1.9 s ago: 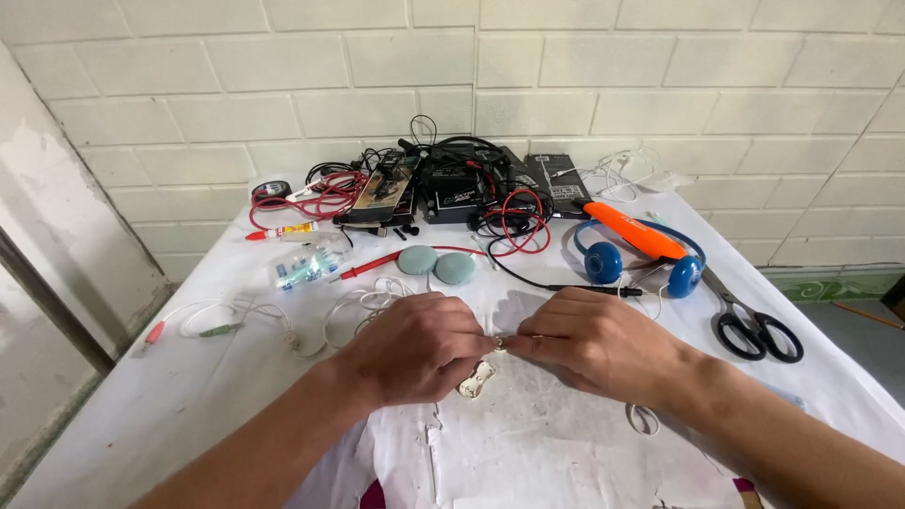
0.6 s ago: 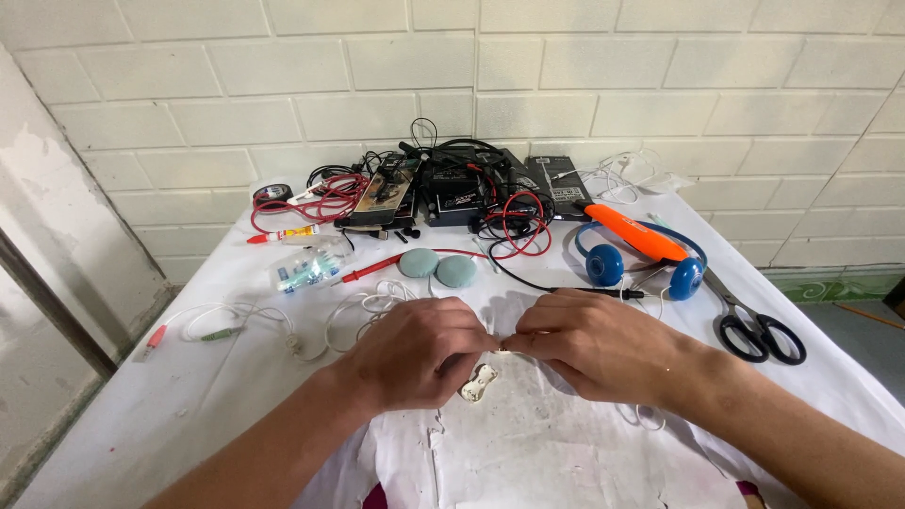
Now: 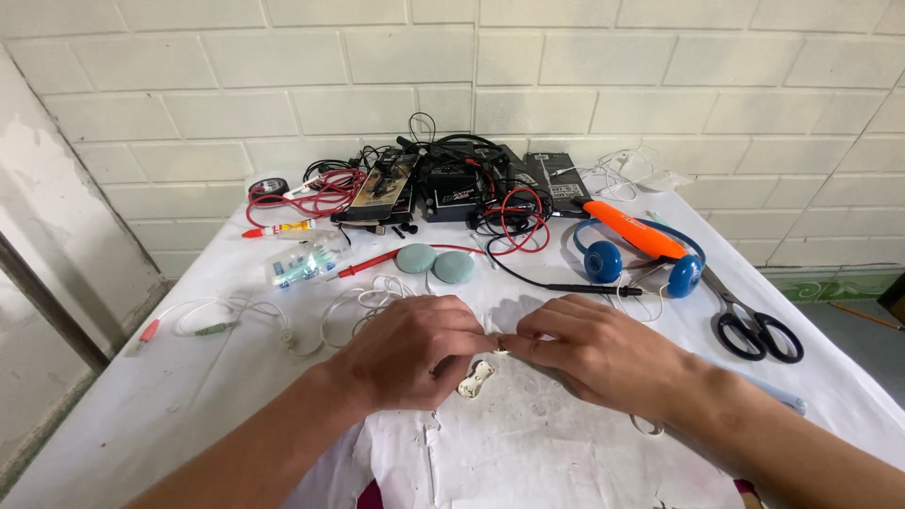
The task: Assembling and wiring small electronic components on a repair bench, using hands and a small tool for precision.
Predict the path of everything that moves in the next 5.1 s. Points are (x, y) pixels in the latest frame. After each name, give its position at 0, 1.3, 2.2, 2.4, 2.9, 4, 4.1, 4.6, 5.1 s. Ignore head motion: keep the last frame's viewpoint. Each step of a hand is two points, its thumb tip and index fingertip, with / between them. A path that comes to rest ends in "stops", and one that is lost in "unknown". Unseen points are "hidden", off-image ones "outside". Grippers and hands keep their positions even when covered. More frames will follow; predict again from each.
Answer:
left hand: (461, 353)/(486, 352) (476, 353)/(489, 357) (483, 345)/(490, 345) (481, 351)/(488, 348) (473, 347)/(488, 352) (501, 362)/(501, 359) (500, 364)/(501, 361) (485, 362)/(491, 363) (491, 359)/(490, 358)
right hand: (530, 359)/(505, 347) (521, 355)/(513, 351) (521, 357)/(513, 355) (532, 368)/(503, 354) (531, 368)/(507, 349) (531, 369)/(523, 349) (531, 368)/(520, 346) (527, 368)/(510, 341) (528, 368)/(514, 349)

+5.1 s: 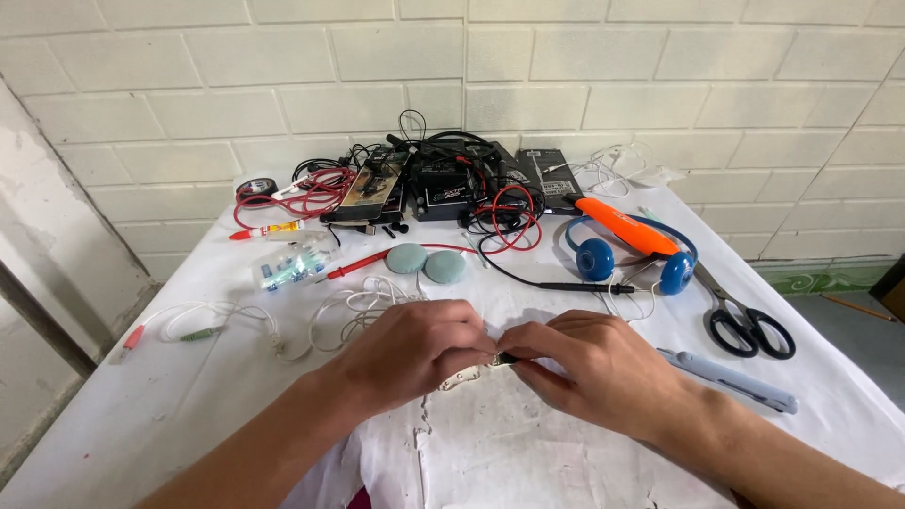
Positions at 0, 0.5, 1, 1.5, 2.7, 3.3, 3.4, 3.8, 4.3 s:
left hand: (485, 359)/(484, 358) (467, 354)/(481, 357) (467, 351)/(477, 354) (474, 347)/(473, 358) (485, 364)/(477, 360) (470, 359)/(484, 358) (470, 358)/(484, 361) (479, 360)/(482, 364) (479, 362)/(483, 359)
right hand: (522, 368)/(508, 349) (524, 372)/(507, 351) (526, 371)/(506, 349) (526, 371)/(509, 346) (524, 372)/(505, 336) (528, 374)/(509, 341) (530, 378)/(509, 335) (535, 381)/(506, 328) (537, 379)/(510, 337)

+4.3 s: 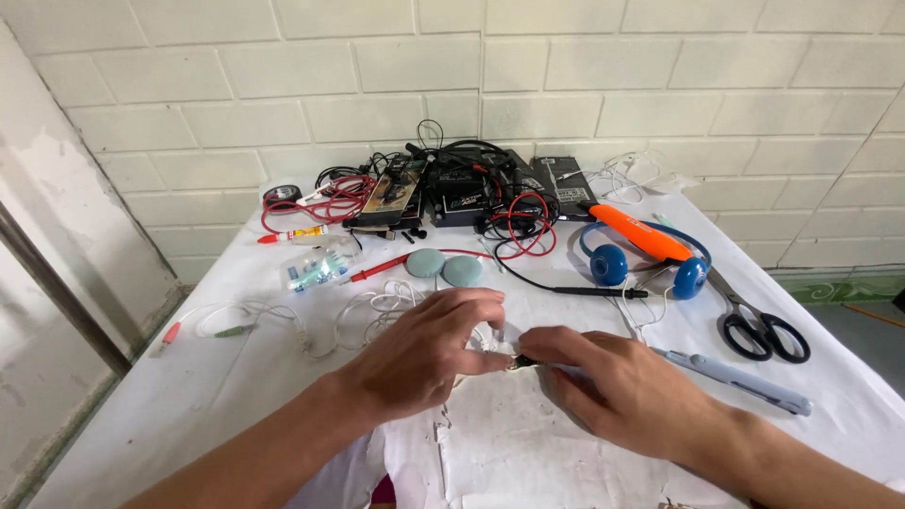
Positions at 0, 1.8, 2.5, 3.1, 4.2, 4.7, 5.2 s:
white earphone cable with opened inline control: (522, 361) (548, 374) (548, 374) (548, 374) (482, 369) (488, 364) (477, 368)
light blue utility knife: (741, 382) (741, 382) (741, 382) (718, 336) (557, 389) (548, 372) (544, 388)
left hand: (495, 363)/(499, 360) outside (500, 279)/(502, 251) (479, 269)/(477, 247) (485, 362)/(490, 343) (487, 382)/(505, 359) (492, 371)/(495, 368)
right hand: (552, 381)/(525, 340) (554, 390)/(548, 342) (643, 271)/(630, 242) (734, 357)/(715, 324) (558, 419)/(545, 377) (560, 405)/(547, 378) (557, 409)/(536, 373)

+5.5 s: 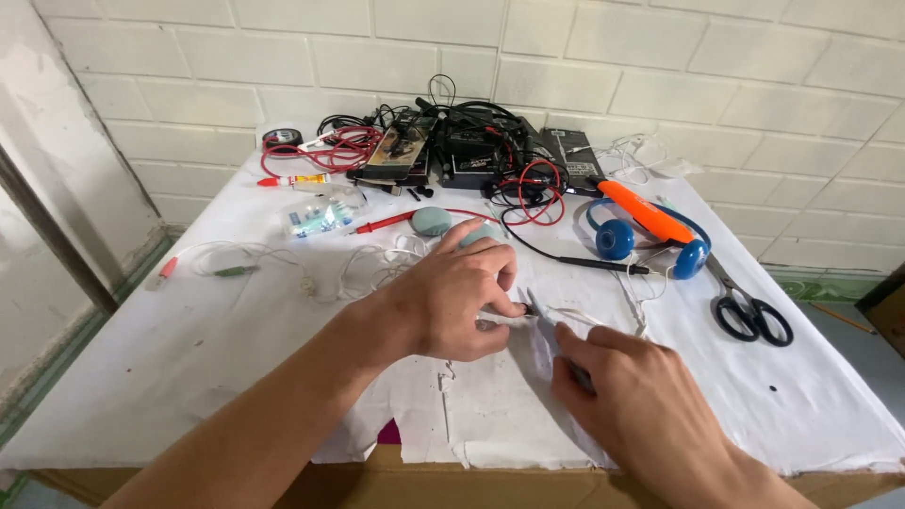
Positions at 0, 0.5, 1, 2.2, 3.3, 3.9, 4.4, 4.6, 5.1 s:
white earphone cable with opened inline control: (527, 310) (527, 314) (524, 311) (550, 299) (547, 302) (553, 299) (563, 303) stops
light blue utility knife: (559, 344) (564, 352) (556, 348) (567, 341) (566, 340) (561, 339) (659, 314) hidden hidden
left hand: (499, 327)/(512, 322) (516, 321)/(526, 317) (505, 319)/(507, 308) (511, 314)/(506, 309) (507, 313)/(501, 310) (508, 312)/(505, 308) (516, 317)/(516, 309) (515, 317)/(514, 308) (500, 299)/(517, 281)
right hand: (565, 372)/(554, 342) (575, 382)/(568, 356) (558, 376)/(549, 341) (563, 368)/(556, 335) (561, 366)/(553, 328) (552, 363)/(547, 343) (662, 322)/(678, 285) (580, 335)/(555, 298) (572, 338)/(562, 315)

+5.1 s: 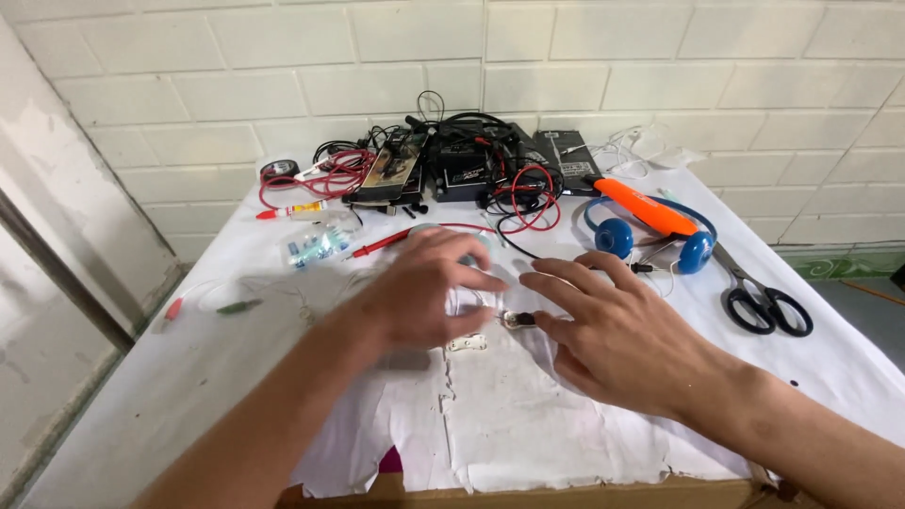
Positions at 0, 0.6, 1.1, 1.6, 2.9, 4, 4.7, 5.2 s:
left hand: (484, 315)/(501, 294) (466, 306)/(472, 305) (471, 304)/(470, 301) (486, 315)/(483, 318) (479, 327)/(473, 331) (446, 322)/(504, 331) (455, 316)/(490, 326) (456, 317)/(493, 313)
right hand: (560, 349)/(550, 326) (521, 331)/(516, 312) (520, 325)/(512, 307) (524, 329)/(516, 317) (521, 330)/(519, 324) (520, 332)/(512, 325) (518, 334)/(511, 323) (552, 279)/(535, 265)

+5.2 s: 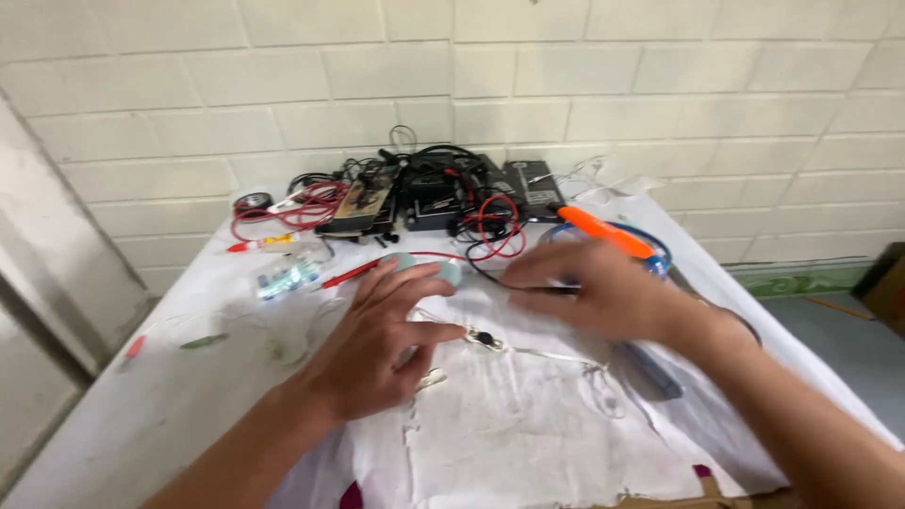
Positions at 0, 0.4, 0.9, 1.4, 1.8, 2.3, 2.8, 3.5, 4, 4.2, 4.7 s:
light blue utility knife: (648, 369) (648, 369) (639, 296) (484, 362) (479, 357) (488, 361) (506, 364) (514, 364) stops
left hand: (428, 340)/(465, 336) (440, 340)/(463, 329) (444, 346)/(464, 340) (436, 352)/(455, 350) (452, 358)/(455, 354) (450, 359)/(460, 346) (469, 332)/(463, 336) (474, 331)/(467, 339) (477, 352)/(466, 357) (480, 352)/(463, 362) (469, 354)/(476, 357)
right hand: (519, 302)/(503, 289) (623, 350)/(628, 323) (658, 316)/(671, 294) (497, 380)/(497, 364) (489, 370)/(491, 359) (499, 376)/(498, 365) (515, 385)/(508, 366) (524, 381)/(530, 385) (521, 376)/(520, 361) (525, 373)/(532, 373) (525, 378)/(526, 370)

